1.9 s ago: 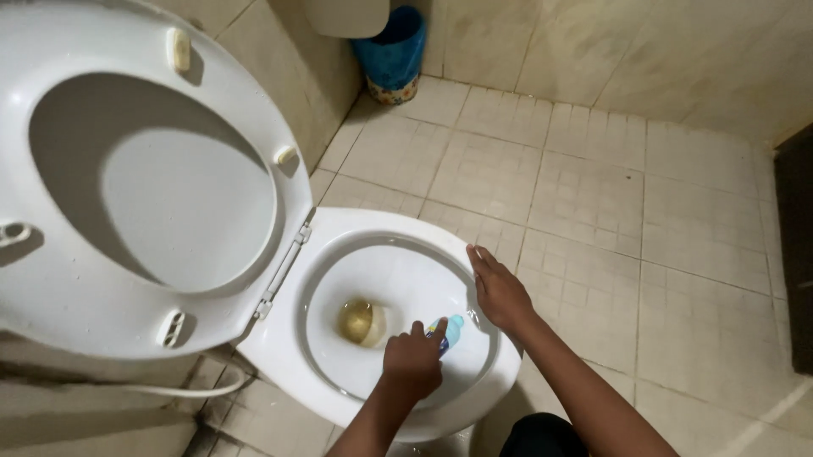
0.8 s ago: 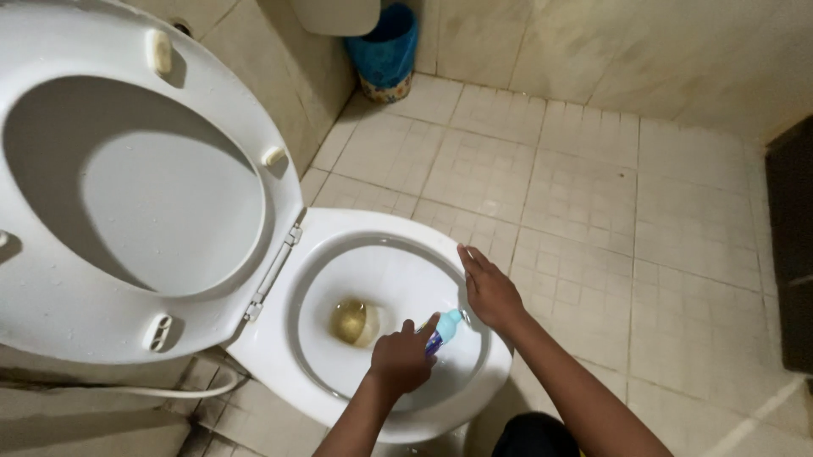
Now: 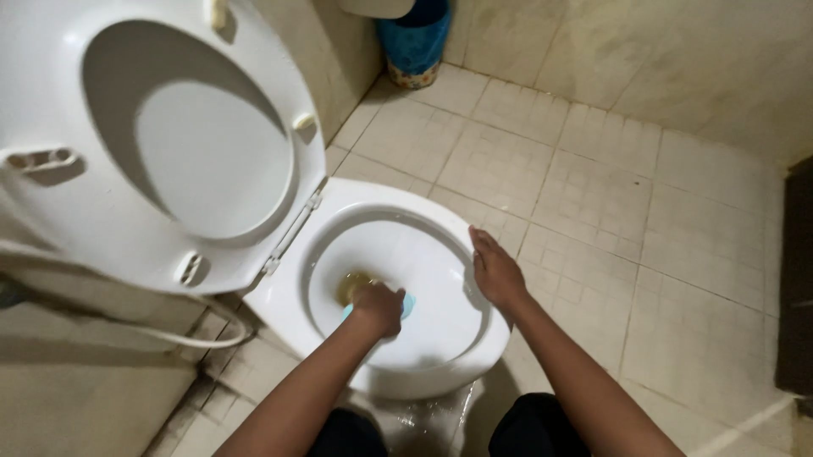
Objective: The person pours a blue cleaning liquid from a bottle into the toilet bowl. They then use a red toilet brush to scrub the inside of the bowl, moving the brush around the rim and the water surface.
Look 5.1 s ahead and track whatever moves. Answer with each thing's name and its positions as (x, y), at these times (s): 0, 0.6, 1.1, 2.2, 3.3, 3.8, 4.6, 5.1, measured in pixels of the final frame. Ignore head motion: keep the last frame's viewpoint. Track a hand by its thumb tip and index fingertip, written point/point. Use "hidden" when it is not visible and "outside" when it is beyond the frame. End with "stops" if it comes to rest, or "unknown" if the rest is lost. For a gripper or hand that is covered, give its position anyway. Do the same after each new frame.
light blue cleaner bottle with purple label: (389, 307) (405, 328) (433, 328) (402, 328) (404, 325) (399, 331) (382, 324) (386, 324)
left hand: (388, 323)/(400, 289) (398, 342)/(410, 312) (423, 338)/(440, 307) (414, 338)/(380, 287) (339, 331)/(325, 300) (316, 322)/(320, 321) (317, 322)/(310, 300) (314, 323)/(307, 301)
right hand: (475, 255)/(471, 228) (473, 253)/(469, 228) (472, 253)/(467, 228) (398, 362)/(423, 316) (391, 341)/(407, 300) (390, 351)/(398, 306) (402, 329)/(379, 309) (414, 322)/(384, 309)

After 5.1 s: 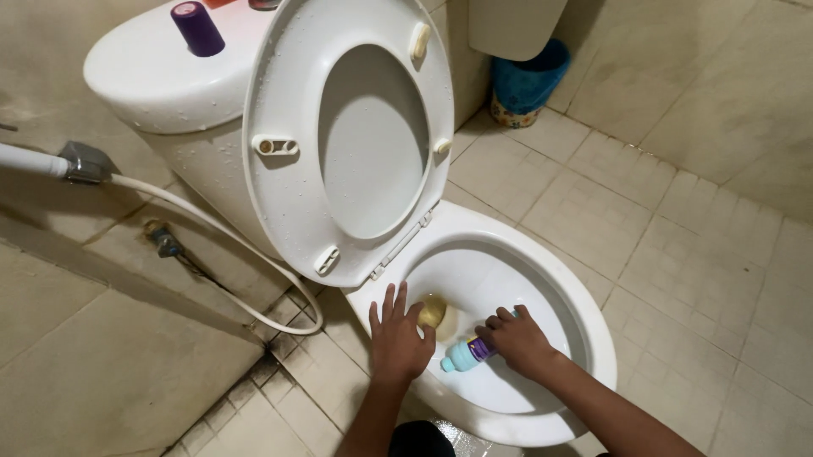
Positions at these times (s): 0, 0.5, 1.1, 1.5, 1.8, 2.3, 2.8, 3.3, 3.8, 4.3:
light blue cleaner bottle with purple label: (481, 347) (462, 338) (445, 304) (498, 289) (513, 290) (456, 300) (510, 358) (459, 299) (520, 294) (511, 334)
left hand: (426, 327)/(420, 304) (426, 329)/(417, 305) (425, 331)/(416, 308) (431, 329)/(422, 308) (430, 328)/(421, 307) (445, 318)/(437, 300) stops
right hand: (512, 353)/(481, 331) (485, 347)/(462, 325) (460, 316)/(454, 293) (502, 309)/(514, 289) (516, 308)/(529, 286) (466, 312)/(465, 288) (544, 371)/(510, 340) (471, 311)/(463, 284) (532, 313)/(529, 285) (534, 339)/(515, 319)

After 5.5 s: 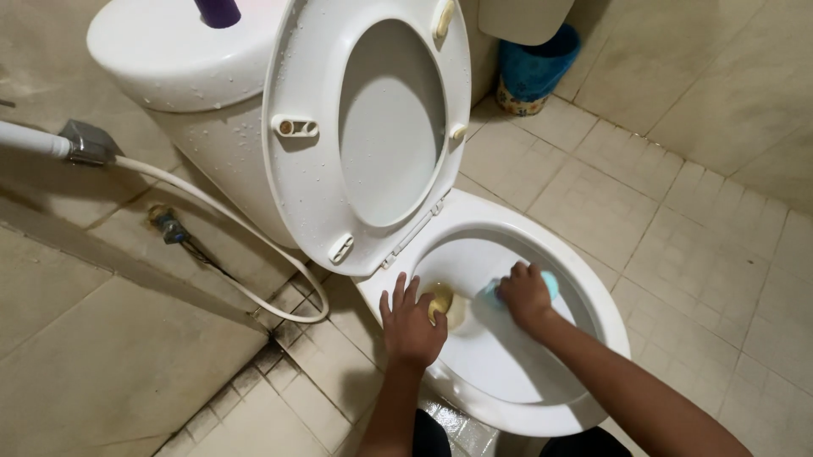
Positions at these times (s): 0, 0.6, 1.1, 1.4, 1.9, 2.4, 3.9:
light blue cleaner bottle with purple label: (508, 291) (510, 329) (529, 342) (537, 327) (538, 323) (535, 327) (527, 344)
left hand: (437, 313)/(429, 297) (434, 313)/(428, 295) (437, 313)/(431, 293) (437, 312)/(429, 290) (444, 308)/(429, 275) (442, 307)/(424, 267) (428, 306)/(428, 277)
right hand: (524, 305)/(511, 292) (525, 341)/(516, 319) (546, 363)/(529, 323) (532, 346)/(535, 305) (534, 339)/(541, 301) (530, 344)/(535, 307) (536, 362)/(521, 323)

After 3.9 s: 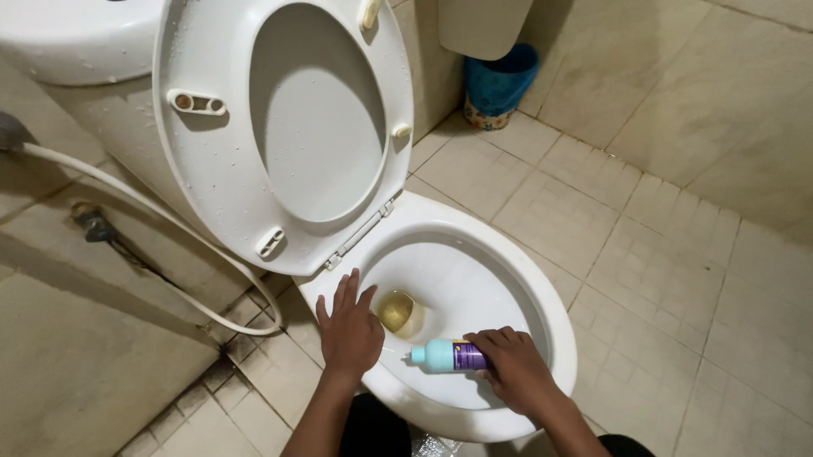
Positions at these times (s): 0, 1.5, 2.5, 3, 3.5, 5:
light blue cleaner bottle with purple label: (470, 355) (401, 295) (416, 282) (414, 329) (467, 356) (442, 281)
right hand: (479, 374)/(464, 333) (423, 302)/(404, 278) (431, 300)/(423, 270) (440, 342)/(422, 318) (491, 359)/(466, 338) (454, 302)/(453, 270)

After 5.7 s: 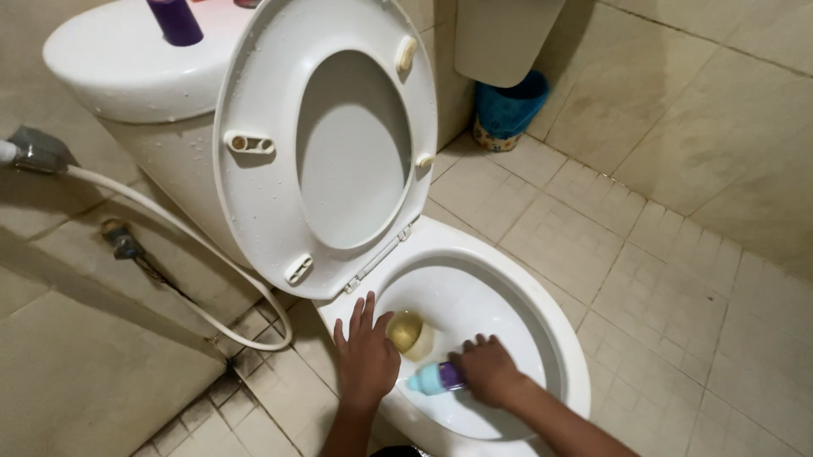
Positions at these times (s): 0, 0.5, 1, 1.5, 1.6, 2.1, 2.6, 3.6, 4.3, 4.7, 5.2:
light blue cleaner bottle with purple label: (452, 374) (492, 346) (483, 327) (424, 310) (436, 305) (430, 308) (437, 291) (462, 388) (496, 349) (485, 307) (421, 307)
left hand: (385, 344)/(388, 313) (383, 348)/(386, 319) (385, 344)/(389, 316) (380, 342)/(387, 315) (379, 345)/(388, 316) (380, 344)/(386, 313) (382, 343)/(388, 312) (384, 340)/(388, 307) (381, 338)/(388, 307) (386, 338)/(384, 301) (385, 338)/(380, 297)
right hand: (472, 387)/(456, 361) (509, 358)/(496, 333) (495, 339)/(487, 324) (439, 329)/(433, 300) (450, 322)/(446, 296) (443, 324)/(439, 297) (441, 308)/(444, 280) (486, 401)/(461, 371) (521, 364)/(502, 341) (503, 324)/(494, 301) (434, 323)/(428, 297)

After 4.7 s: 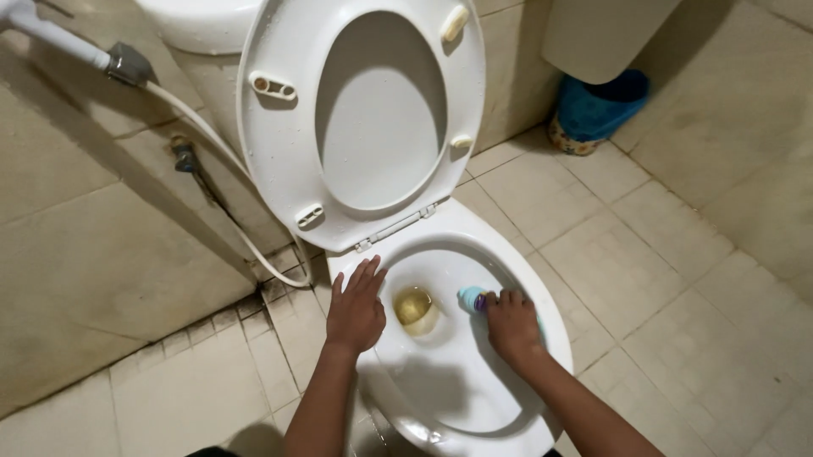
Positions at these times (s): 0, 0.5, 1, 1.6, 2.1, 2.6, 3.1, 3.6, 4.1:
light blue cleaner bottle with purple label: (486, 303) (422, 286) (432, 279) (408, 314) (485, 285) (475, 354) (421, 343) (423, 338) (442, 350)
right hand: (501, 325)/(497, 300) (430, 305)/(431, 278) (438, 298)/(441, 269) (422, 328)/(419, 302) (494, 302)/(495, 275) (488, 362)/(477, 341) (430, 360)/(421, 327) (436, 355)/(424, 330) (456, 369)/(440, 341)

